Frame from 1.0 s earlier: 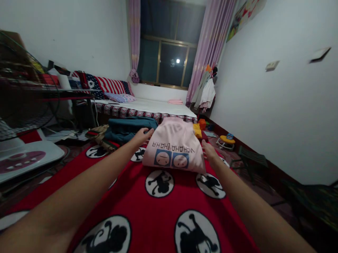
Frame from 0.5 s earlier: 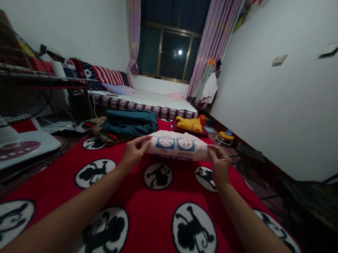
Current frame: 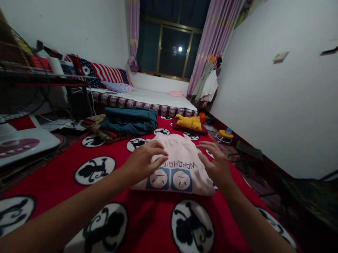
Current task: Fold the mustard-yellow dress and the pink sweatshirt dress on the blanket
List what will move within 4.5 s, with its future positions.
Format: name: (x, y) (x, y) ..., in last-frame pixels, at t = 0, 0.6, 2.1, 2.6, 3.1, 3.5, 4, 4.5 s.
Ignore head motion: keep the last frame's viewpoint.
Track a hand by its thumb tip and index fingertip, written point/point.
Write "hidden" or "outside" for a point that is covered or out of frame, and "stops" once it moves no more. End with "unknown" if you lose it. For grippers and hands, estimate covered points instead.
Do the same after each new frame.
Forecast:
pink sweatshirt dress: (174, 165) (171, 163) (182, 137) (176, 148) (175, 144) stops
left hand: (167, 157)/(169, 156) (158, 146)/(155, 139) (165, 117)/(163, 112) (148, 151)/(155, 151) (171, 163)/(174, 156) (170, 162)/(175, 152) (172, 163)/(175, 158) (168, 151)/(168, 153)
right hand: (200, 153)/(195, 148) (182, 151)/(181, 149) (208, 126)/(208, 126) (208, 163)/(202, 156) (188, 159)/(186, 159) (183, 160)/(182, 155) (185, 158)/(179, 156) (187, 158)/(182, 156)

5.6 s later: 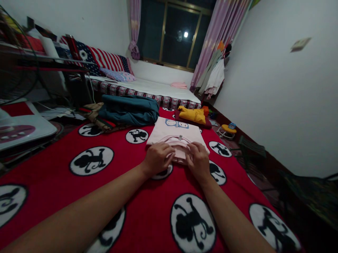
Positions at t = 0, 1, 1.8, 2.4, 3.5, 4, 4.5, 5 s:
left hand: (172, 155)/(175, 154) (186, 153)/(188, 144) (186, 157)/(185, 150) (185, 157)/(185, 150) (169, 141)/(177, 141) (172, 142)/(179, 142) (171, 142)/(178, 142) (175, 145)/(182, 145)
right hand: (189, 153)/(186, 146) (190, 152)/(188, 155) (172, 136)/(169, 133) (171, 136)/(169, 135) (185, 141)/(184, 139) (184, 140)/(181, 142) (182, 142)/(180, 142) (185, 142)/(183, 141)

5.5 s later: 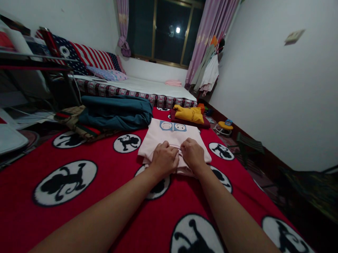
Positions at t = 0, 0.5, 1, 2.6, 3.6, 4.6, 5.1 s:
pink sweatshirt dress: (174, 143) (174, 142) (174, 143) (175, 136) (178, 165) (177, 94) (191, 114)
left hand: (178, 154)/(179, 154) (179, 153)/(178, 154) (164, 141)/(163, 141) (185, 156)/(178, 133) (153, 159)/(163, 150) (138, 148)/(143, 143) (142, 152)/(147, 150)
right hand: (183, 146)/(182, 148) (183, 148)/(182, 148) (177, 148)/(176, 142) (193, 135)/(187, 127) (196, 151)/(201, 157) (179, 74)/(178, 68) (195, 102)/(201, 96)

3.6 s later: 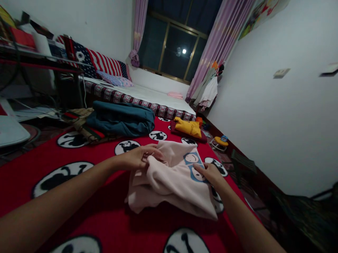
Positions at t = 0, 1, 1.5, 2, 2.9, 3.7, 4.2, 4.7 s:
pink sweatshirt dress: (174, 177) (179, 109) (189, 128) stops
dark teal garment: (123, 119) (123, 119) (123, 119) (123, 119) (123, 119) (126, 119) (191, 132) (161, 143)
left hand: (154, 169)/(163, 160) (139, 155)/(144, 151) (142, 160)/(147, 158) (142, 160)/(147, 159) (141, 158)/(147, 156) (143, 127)/(146, 125) (166, 96)/(166, 97) (154, 134)/(154, 127)
right hand: (193, 165)/(197, 171) (184, 94)/(184, 89) (195, 118)/(201, 113) (177, 128)/(177, 124) (159, 157)/(158, 153) (166, 150)/(162, 151) unknown

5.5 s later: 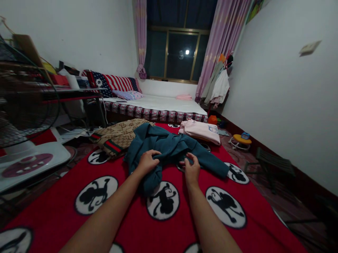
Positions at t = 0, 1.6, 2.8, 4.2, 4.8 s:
dark teal garment: (165, 149) (167, 153) (169, 160) (162, 175) (171, 172)
left hand: (156, 161)/(162, 156) (125, 131)/(127, 130) (148, 145)/(144, 136) (131, 186)/(142, 180) (154, 178)/(160, 166)
right hand: (186, 158)/(188, 154) (185, 137)/(192, 134) (214, 155)/(216, 157) (191, 164)/(198, 149) (215, 162)/(214, 165)

